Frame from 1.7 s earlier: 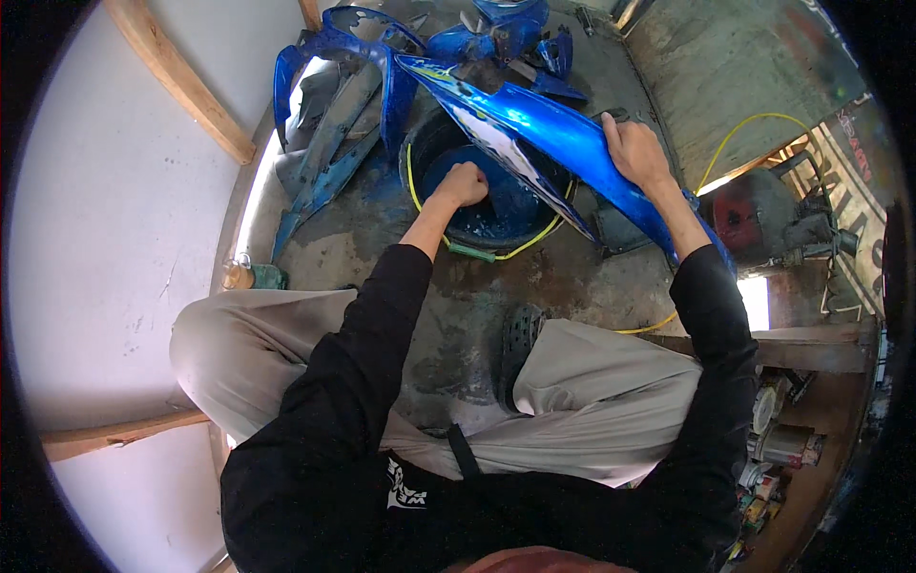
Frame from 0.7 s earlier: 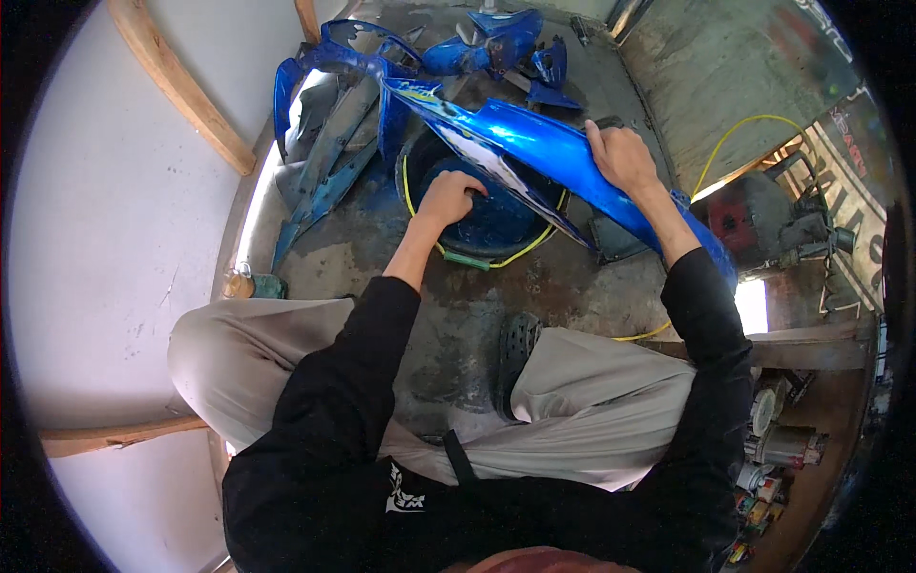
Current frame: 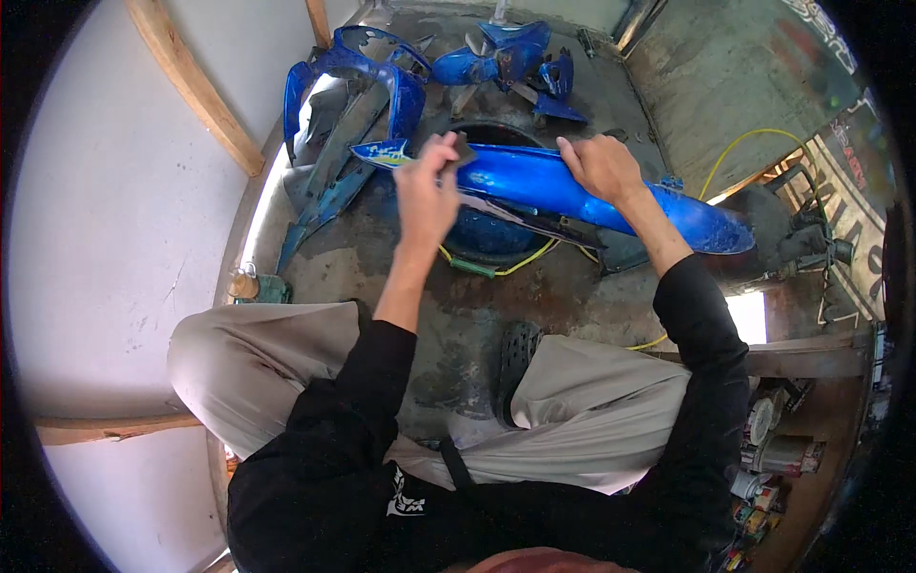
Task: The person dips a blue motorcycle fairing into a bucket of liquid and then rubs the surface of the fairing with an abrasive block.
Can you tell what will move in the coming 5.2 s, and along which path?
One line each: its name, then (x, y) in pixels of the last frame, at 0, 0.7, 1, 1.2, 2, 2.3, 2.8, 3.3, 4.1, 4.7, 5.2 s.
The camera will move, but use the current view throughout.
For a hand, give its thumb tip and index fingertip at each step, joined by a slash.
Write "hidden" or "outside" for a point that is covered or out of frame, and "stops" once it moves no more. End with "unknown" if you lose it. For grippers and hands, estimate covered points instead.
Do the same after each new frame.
dark gray abrasive sanding pad: (458, 152) (548, 196) (446, 155) (519, 176) (461, 155) (543, 194) (510, 173) (491, 167) (449, 153) (445, 156) (474, 164)
left hand: (451, 156)/(455, 138) (543, 219)/(555, 188) (466, 178)/(464, 147) (518, 204)/(524, 171) (468, 176)/(467, 146) (533, 216)/(543, 182) (511, 198)/(513, 167) (498, 194)/(496, 163) (456, 176)/(454, 146) (446, 177)/(442, 148) (477, 187)/(478, 156)

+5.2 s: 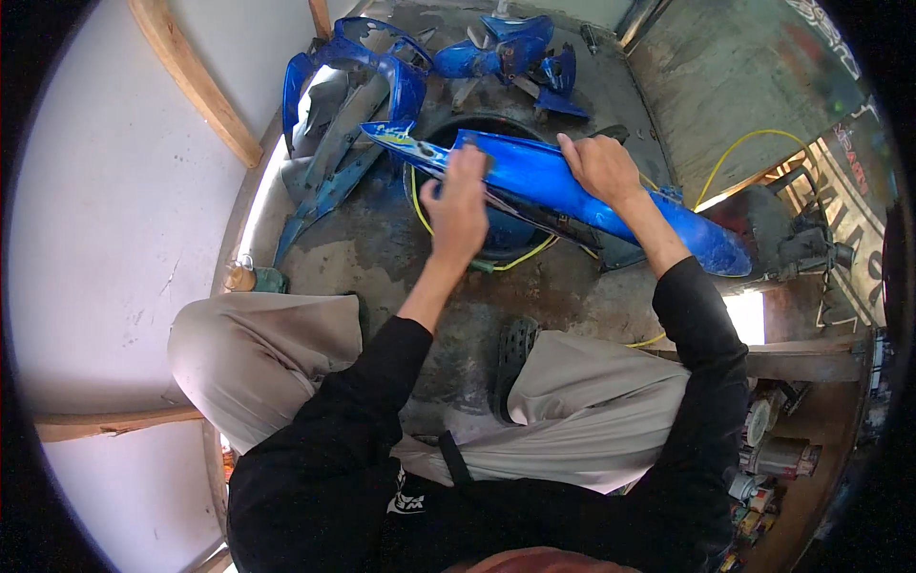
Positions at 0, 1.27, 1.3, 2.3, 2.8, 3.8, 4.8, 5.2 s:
dark gray abrasive sanding pad: (475, 158) (448, 150) (444, 151) (464, 142) (432, 145) (521, 178) (401, 140) (481, 151)
left hand: (478, 181)/(479, 149) (462, 172)/(459, 142) (448, 167)/(442, 139) (469, 161)/(472, 134) (432, 160)/(430, 136) (516, 198)/(524, 170) (403, 150)/(398, 130) (483, 174)/(487, 147)

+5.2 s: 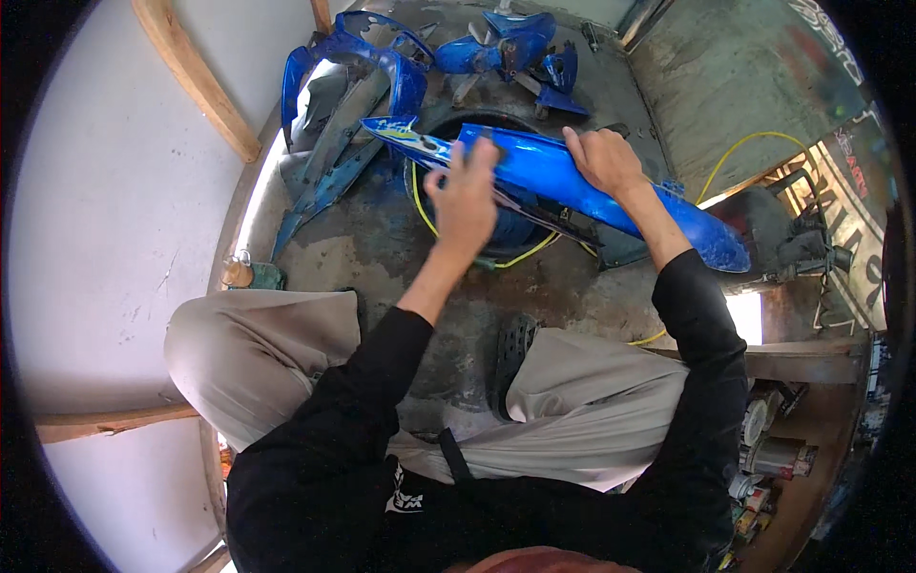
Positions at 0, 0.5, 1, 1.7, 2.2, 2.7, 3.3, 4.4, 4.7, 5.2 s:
dark gray abrasive sanding pad: (485, 148) (541, 180) (536, 179) (539, 182) (510, 165) (449, 148) (462, 150) (460, 147) (429, 142) (454, 145)
left hand: (486, 171)/(491, 144) (539, 201)/(548, 174) (536, 202)/(541, 177) (540, 205)/(549, 177) (509, 188)/(512, 158) (453, 165)/(453, 141) (468, 172)/(466, 146) (462, 163)/(460, 141) (430, 152)/(427, 136) (457, 153)/(453, 139)

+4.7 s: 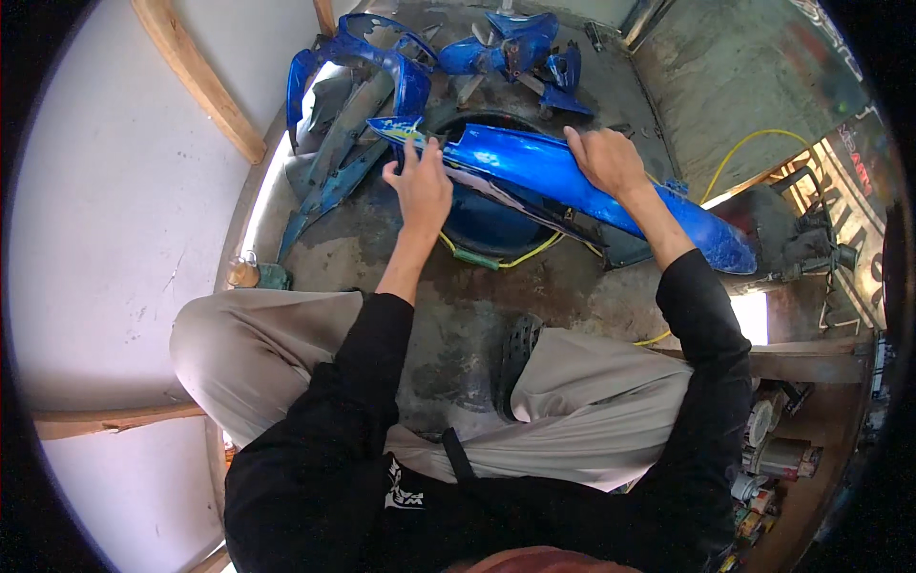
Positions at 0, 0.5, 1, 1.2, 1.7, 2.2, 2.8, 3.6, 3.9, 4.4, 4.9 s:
dark gray abrasive sanding pad: (437, 143) (461, 146) (436, 138) (463, 147) (461, 142) (515, 163) (548, 184) (462, 146) (464, 169) (438, 158) (446, 165)
left hand: (438, 152)/(435, 137) (464, 153)/(461, 140) (441, 144)/(439, 136) (465, 155)/(461, 141) (462, 146)/(461, 132) (512, 179)/(514, 154) (544, 204)/(553, 180) (461, 164)/(464, 142) (471, 181)/(464, 165) (429, 152)/(432, 149) (429, 151)/(434, 146)

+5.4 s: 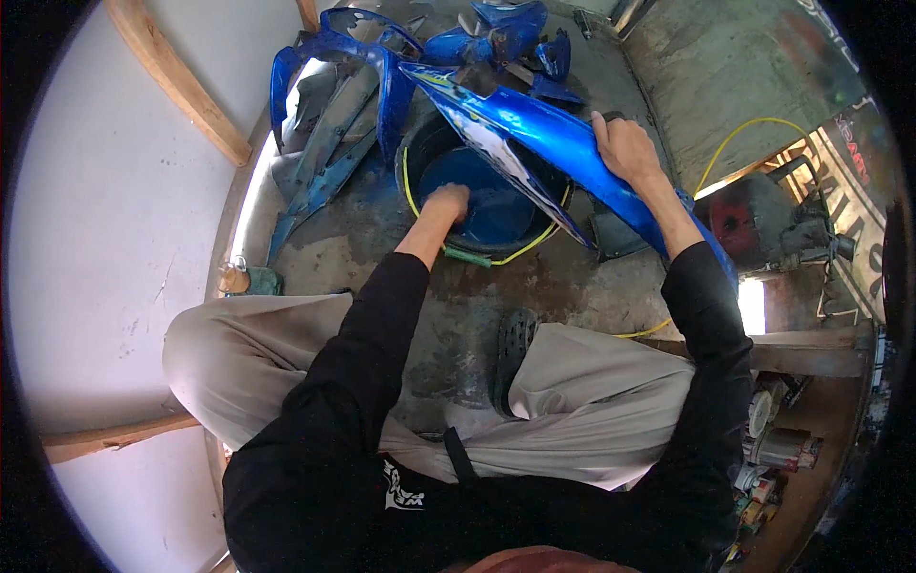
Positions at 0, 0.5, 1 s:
dark gray abrasive sanding pad: (458, 174) (476, 186) (492, 197)
left hand: (463, 205)/(465, 192) (462, 208)/(461, 200) (483, 197)/(493, 195)

